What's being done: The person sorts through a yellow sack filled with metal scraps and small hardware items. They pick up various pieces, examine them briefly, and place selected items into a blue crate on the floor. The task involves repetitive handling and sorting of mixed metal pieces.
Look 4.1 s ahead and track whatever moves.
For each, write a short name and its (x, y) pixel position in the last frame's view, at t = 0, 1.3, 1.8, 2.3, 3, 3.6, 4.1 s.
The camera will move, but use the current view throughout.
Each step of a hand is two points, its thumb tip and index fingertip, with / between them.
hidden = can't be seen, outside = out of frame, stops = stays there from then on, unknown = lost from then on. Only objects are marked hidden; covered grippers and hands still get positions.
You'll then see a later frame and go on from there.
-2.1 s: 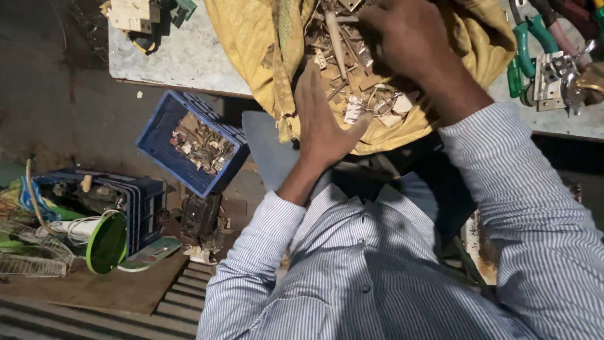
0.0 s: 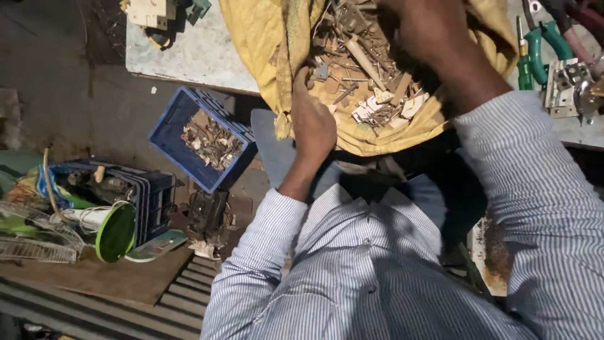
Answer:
handful of small metal clips: hidden (319, 91) (317, 93) (320, 88) (323, 94) (325, 99) (322, 103)
left hand: (315, 102)/(303, 68) (311, 98)/(316, 73) (310, 105)/(316, 75) (336, 83)/(335, 68) (350, 15)/outside (310, 94)/(326, 84) (297, 90)/(319, 61)

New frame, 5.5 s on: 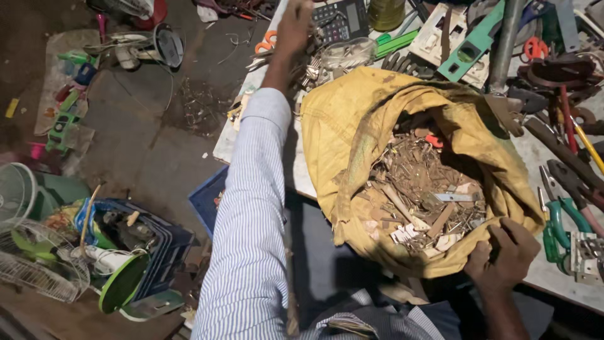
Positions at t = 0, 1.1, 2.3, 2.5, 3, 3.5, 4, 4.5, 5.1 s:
yellow sack: (420, 170) (445, 237) (445, 237) (445, 237) (445, 237) (445, 237) (433, 226) (441, 229) (432, 226)
flat metal strip with holes: (455, 197) (455, 197) (455, 197) (455, 197) (460, 192) (438, 161) hidden hidden hidden
short wooden stick: (399, 205) (399, 205) (399, 205) (399, 205) (424, 238) (413, 247) stops
left hand: (312, 12)/(307, 9) (362, 207)/(370, 181) (403, 234)/(417, 220) (406, 227)/(418, 216) (407, 248)/(413, 238) (374, 227)/(374, 206) (383, 194)/(357, 163) (364, 159)/(350, 149) (355, 193)/(353, 183)
right hand: (483, 238)/(496, 226) (429, 226)/(441, 211) (481, 245)/(491, 230) (494, 237)/(491, 230) (488, 227)/(482, 204) (453, 188)/(460, 183) (431, 187)/(428, 179) unknown

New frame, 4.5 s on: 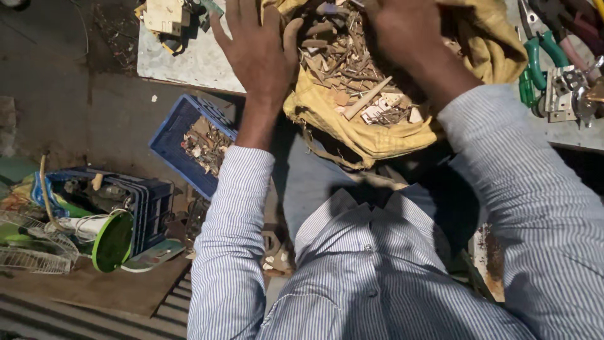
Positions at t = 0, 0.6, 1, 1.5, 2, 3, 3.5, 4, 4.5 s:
yellow sack: (387, 66) (380, 70) (378, 66) (378, 66) (378, 66) (379, 54) (380, 51) (379, 53) (386, 58)
handful of small metal clips: hidden hidden hidden (354, 90) (323, 89) hidden hidden hidden hidden
left hand: (296, 22)/(275, 12) (298, 71)/(292, 57) (301, 77)/(305, 63) (336, 107)/(344, 91) (320, 96)/(314, 93) (324, 50)/(301, 13) (276, 25)/(276, 10) (316, 45)/(297, 16) (308, 37)/(285, 15)

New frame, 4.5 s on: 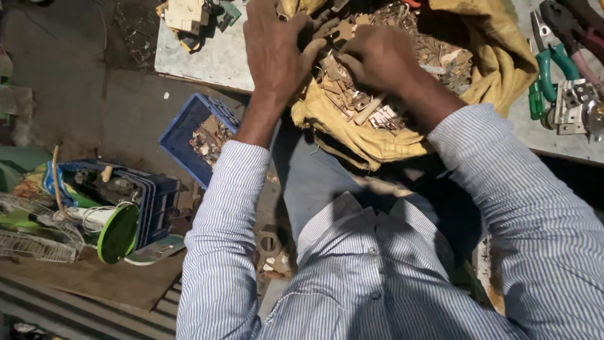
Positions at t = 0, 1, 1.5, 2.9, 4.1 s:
yellow sack: (401, 66) (393, 71) (394, 53) stops
handful of small metal clips: hidden (279, 77) hidden (345, 128) (344, 117)
left hand: (324, 43)/(303, 20) (318, 82)/(305, 58) (323, 94)/(320, 83) (334, 108)/(351, 100) (332, 106)/(350, 87)
right hand: (346, 62)/(350, 54) (404, 56)/(405, 44) (423, 51)/(425, 34) (379, 38)/(381, 35) (428, 86)/(427, 74)

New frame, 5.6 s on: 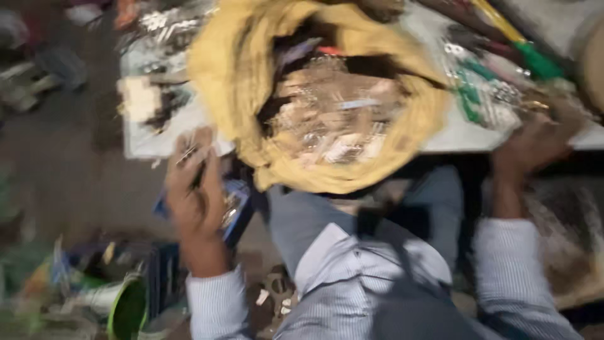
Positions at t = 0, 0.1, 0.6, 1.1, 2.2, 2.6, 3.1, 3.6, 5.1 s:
yellow sack: (321, 94) (321, 94) (321, 94) (321, 94) (321, 94) (311, 107) (308, 111) (307, 114) (304, 121)
flat metal strip with holes: (359, 104) (359, 104) (359, 104) (359, 104) (344, 104) (347, 88) (354, 91) (322, 67) hidden
handful of small metal clips: (192, 151) (179, 142) hidden hidden hidden hidden hidden hidden hidden
left hand: (194, 161)/(182, 135) (180, 148)/(168, 123) (154, 7)/outside (156, 11)/outside (264, 144)/(253, 118) (261, 134)/(239, 103) (249, 138)/(236, 109) (247, 140)/(235, 111) (253, 165)/(255, 140)
right hand: (541, 114)/(542, 109) (524, 113)/(521, 112) (507, 113)/(495, 118) (502, 113)/(510, 102) (362, 97)/(353, 91) (367, 107)/(356, 91) (361, 104)/(364, 87) (333, 77)/(334, 66) (377, 125)/(351, 110)

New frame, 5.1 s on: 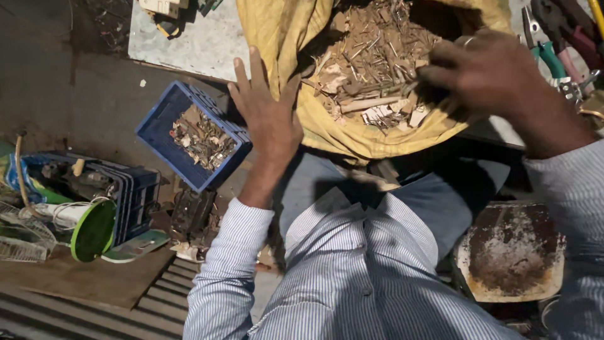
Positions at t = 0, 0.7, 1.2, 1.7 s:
left hand: (291, 106)/(302, 77) (320, 115)/(328, 101) (345, 100)/(346, 88) (339, 127)/(346, 96)
right hand: (441, 93)/(420, 67) (422, 102)/(413, 77) (441, 102)/(429, 79) (439, 61)/(436, 50)

